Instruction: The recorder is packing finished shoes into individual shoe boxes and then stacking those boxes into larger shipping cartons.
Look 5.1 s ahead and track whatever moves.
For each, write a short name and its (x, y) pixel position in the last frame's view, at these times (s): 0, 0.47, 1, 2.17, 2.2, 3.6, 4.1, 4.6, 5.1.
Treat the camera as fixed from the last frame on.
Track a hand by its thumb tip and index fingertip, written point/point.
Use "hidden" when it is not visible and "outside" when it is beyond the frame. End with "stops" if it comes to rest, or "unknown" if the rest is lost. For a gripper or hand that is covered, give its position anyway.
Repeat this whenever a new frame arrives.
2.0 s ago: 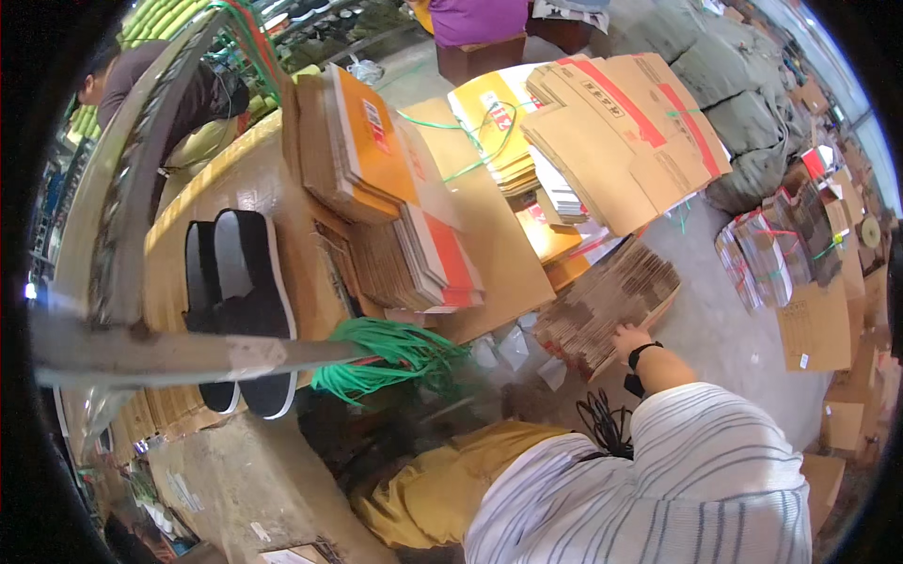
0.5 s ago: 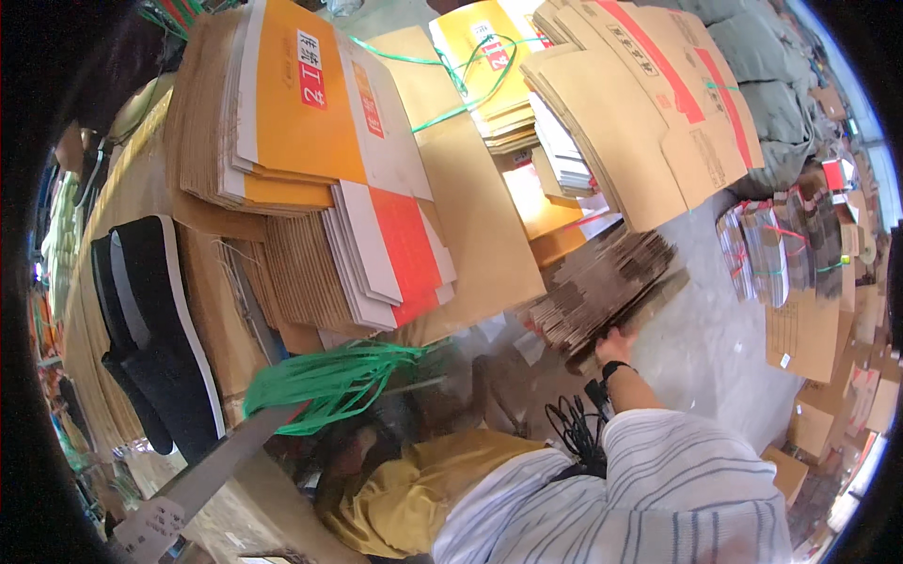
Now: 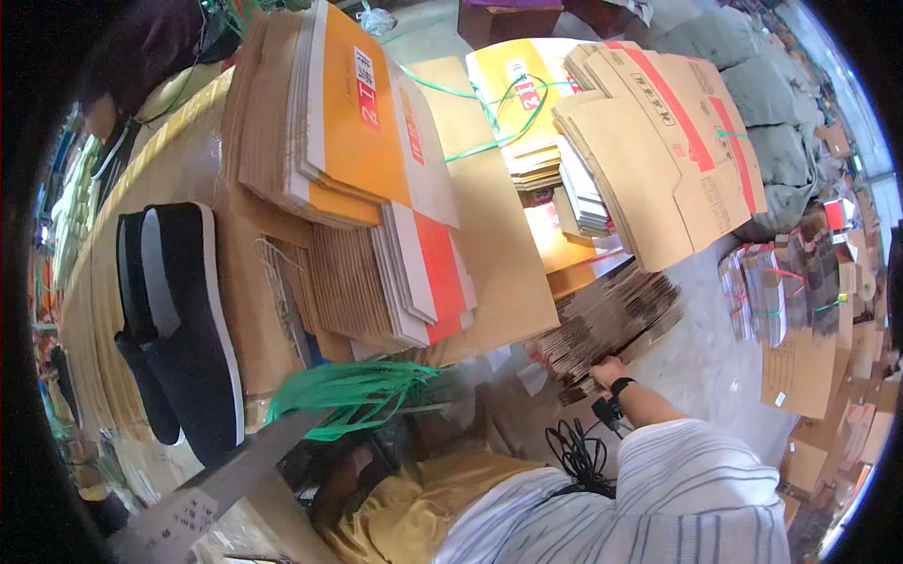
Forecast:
stack of flat brown shoe box blanks: (621, 358) (533, 399) (514, 406) hidden hidden hidden hidden hidden hidden
left hand: outside outside (365, 547)/(328, 532) unknown
right hand: (593, 373)/(599, 371) (545, 378)/(546, 381) (576, 381)/(572, 386) unknown

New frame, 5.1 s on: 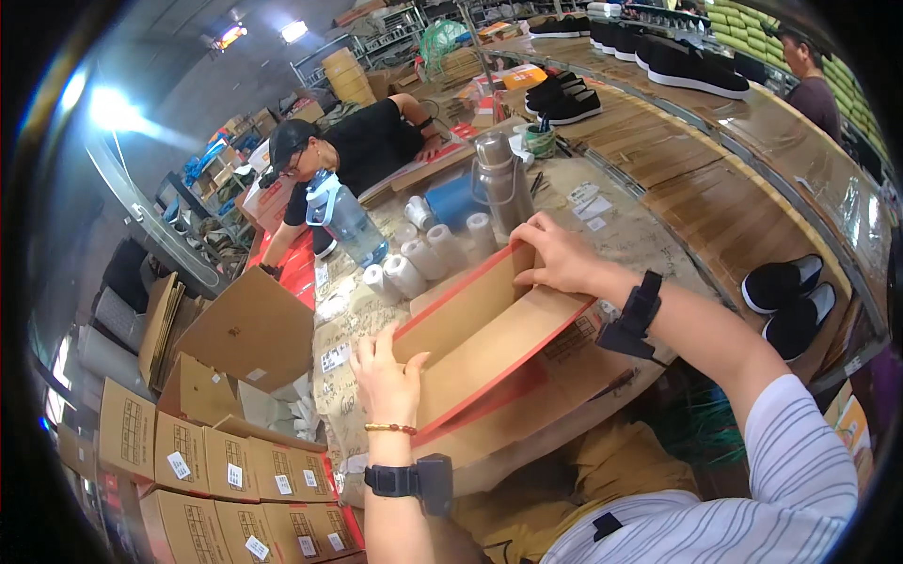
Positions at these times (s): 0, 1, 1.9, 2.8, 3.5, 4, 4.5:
brown shoe box with red stripe: (487, 338) (476, 309) (472, 325) (439, 333) (450, 333) (483, 357) (473, 361)
pair of black slip-on shoes: (790, 302) (787, 299) (652, 314) (454, 346) (474, 358) hidden hidden
left hand: (420, 357)/(393, 324) (496, 387)/(467, 361) (577, 388)/(558, 358) (484, 388)/(468, 365) (388, 398)/(364, 379) (403, 419)/(405, 406) (493, 413)/(451, 352)
right hand: (518, 285)/(511, 242) (785, 265)/(791, 261) (668, 318)/(651, 310) (490, 332)/(474, 325) (543, 242)/(542, 235) (546, 286)/(524, 245) (544, 348)/(501, 303)

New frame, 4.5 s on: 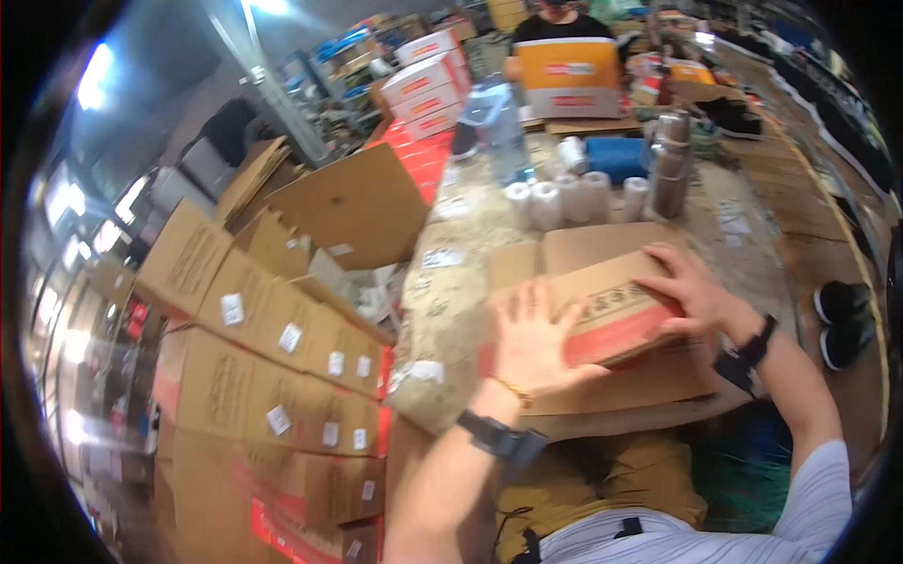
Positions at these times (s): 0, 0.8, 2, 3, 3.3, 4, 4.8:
brown shoe box with red stripe: (600, 313) (297, 543) (309, 526) (298, 532) (298, 532) hidden hidden
brown shoe box with red stripe: hidden (584, 340) (584, 340) (599, 320) (602, 324) (611, 288) (630, 309)
left hand: (598, 371)/(588, 294) outside/(346, 550) (283, 563)/outside (526, 397)/(495, 373) (494, 393)/(479, 376) (505, 289)/(500, 249) (550, 320)/(524, 266)
right hand: (668, 331)/(649, 270) (505, 512)/(465, 460) (630, 336)/(631, 343) (709, 366)/(724, 328) (700, 388)/(719, 332) (790, 264)/(778, 258) (692, 274)/(694, 230)

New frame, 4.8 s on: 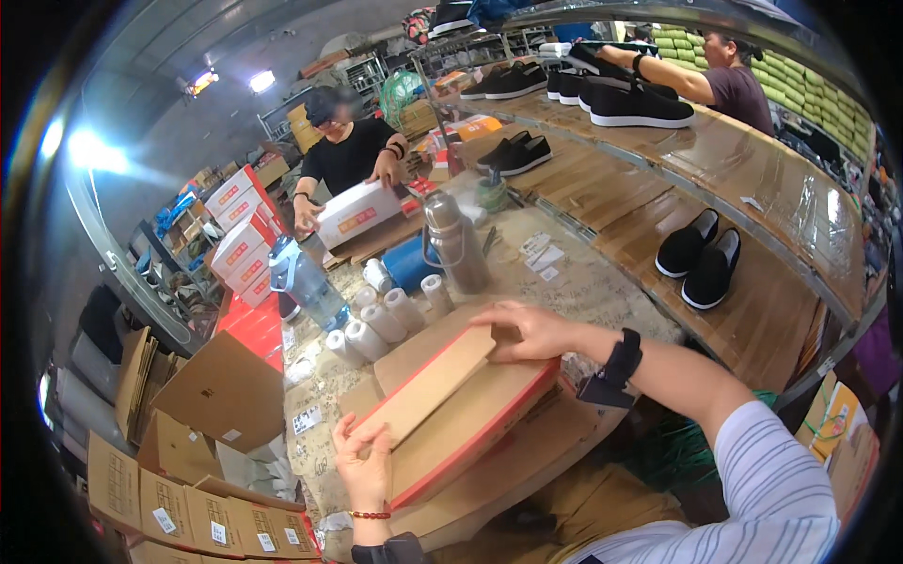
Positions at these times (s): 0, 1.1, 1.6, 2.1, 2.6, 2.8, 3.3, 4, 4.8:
brown shoe box with red stripe: (451, 409) (462, 384) (438, 380) (400, 398) (400, 398) (400, 385) (435, 412) (447, 412) (427, 442)
pair of black slip-on shoes: (698, 258) (687, 264) (634, 308) (531, 349) (435, 404) (435, 404) hidden hidden hidden
left hand: (397, 447)/(352, 413) (432, 429)/(401, 396) (447, 454)/(428, 435) (425, 431)/(406, 399) (351, 439)/(339, 421) (393, 430)/(322, 415) (388, 459)/(382, 428) (465, 487)/(425, 430) (438, 475)/(383, 447)
right hand: (496, 347)/(479, 307) (687, 235)/(687, 244) (654, 317)/(627, 313) (580, 362)/(555, 344) (514, 286)/(512, 282) (486, 342)/(488, 328) (512, 380)/(456, 344) (511, 353)/(503, 306) (501, 428)/(474, 402)

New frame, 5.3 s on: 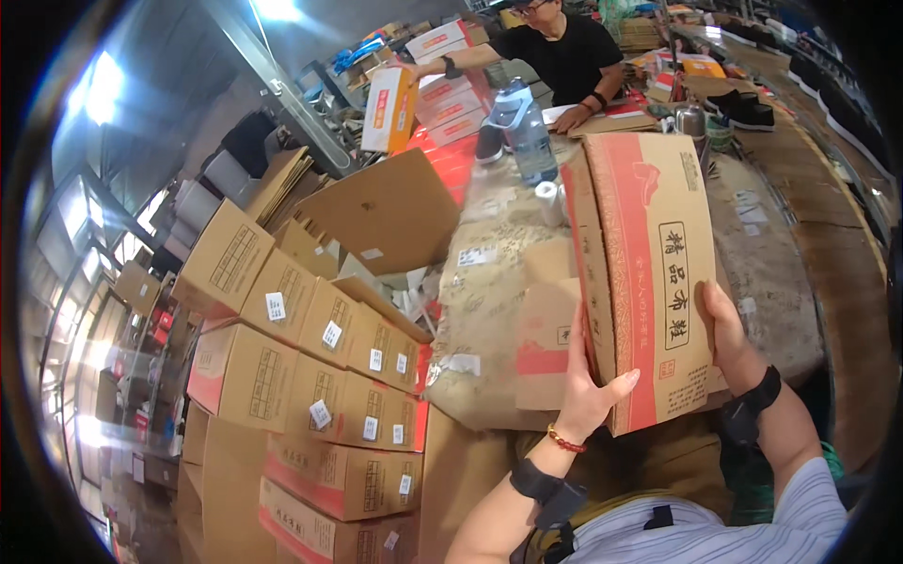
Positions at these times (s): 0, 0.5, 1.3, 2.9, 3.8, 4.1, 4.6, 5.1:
brown shoe box with red stripe: (642, 279) (162, 160) (167, 224) stops
white roll of size labels: (580, 196) (580, 196) (580, 196) (622, 285) (610, 312) (623, 304) (625, 306) (619, 315)
small white size sticker: hidden hidden hidden hidden hidden (429, 261) (241, 254) (241, 254)
left hand: (636, 372)/(577, 303) (128, 202)/(148, 188) (135, 216)/(113, 251) (568, 312)/(551, 289) (585, 321)/(578, 320) (424, 281)/(416, 282) (353, 251)/(341, 249) (608, 312)/(601, 305)
right hand: (709, 278)/(675, 263) (636, 315)/(629, 294) (634, 322)/(631, 304) (641, 284)/(636, 284) (620, 326)/(617, 323) (633, 316)/(626, 311) (635, 318)/(629, 311) (621, 326)/(617, 318)

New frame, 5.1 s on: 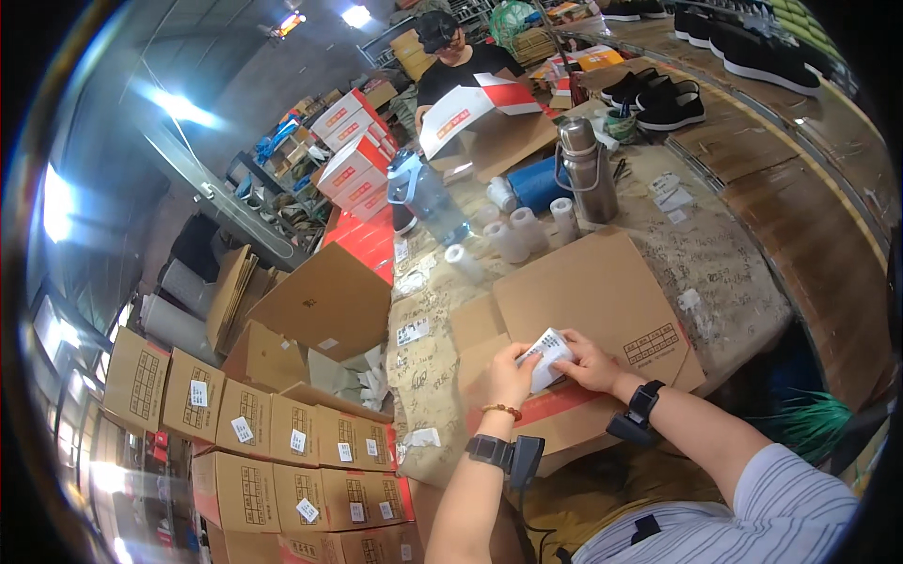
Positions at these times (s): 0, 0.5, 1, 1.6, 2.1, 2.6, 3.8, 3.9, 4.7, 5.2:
brown shoe box with red stripe: (586, 338) (586, 338) (586, 338) (586, 338) (586, 338) (586, 338) (599, 327) (609, 322) (584, 348) (568, 277)
white roll of size labels: (545, 360) (533, 348) (545, 353) (516, 325) (483, 257) (486, 255) (486, 255) (486, 255) (486, 255) hidden
small white size sticker: hidden (535, 365) (137, 390) stops
left hand: (539, 355)/(532, 349) (521, 367)/(518, 368) (149, 382)/(142, 374) (450, 400)/(431, 383) (461, 400)/(446, 387) (446, 419)/(435, 403) (486, 452)/(428, 381) (494, 463)/(434, 392) (490, 429)/(450, 401) (443, 338)/(438, 287)
right hand: (555, 365)/(550, 358) (554, 352)/(548, 349) (562, 355)/(555, 350) (530, 328)/(529, 316) (492, 261)/(485, 248) (645, 316)/(646, 300) (674, 379)/(665, 315) (679, 385)/(658, 324) (706, 341)/(686, 319) (680, 215)/(671, 178)

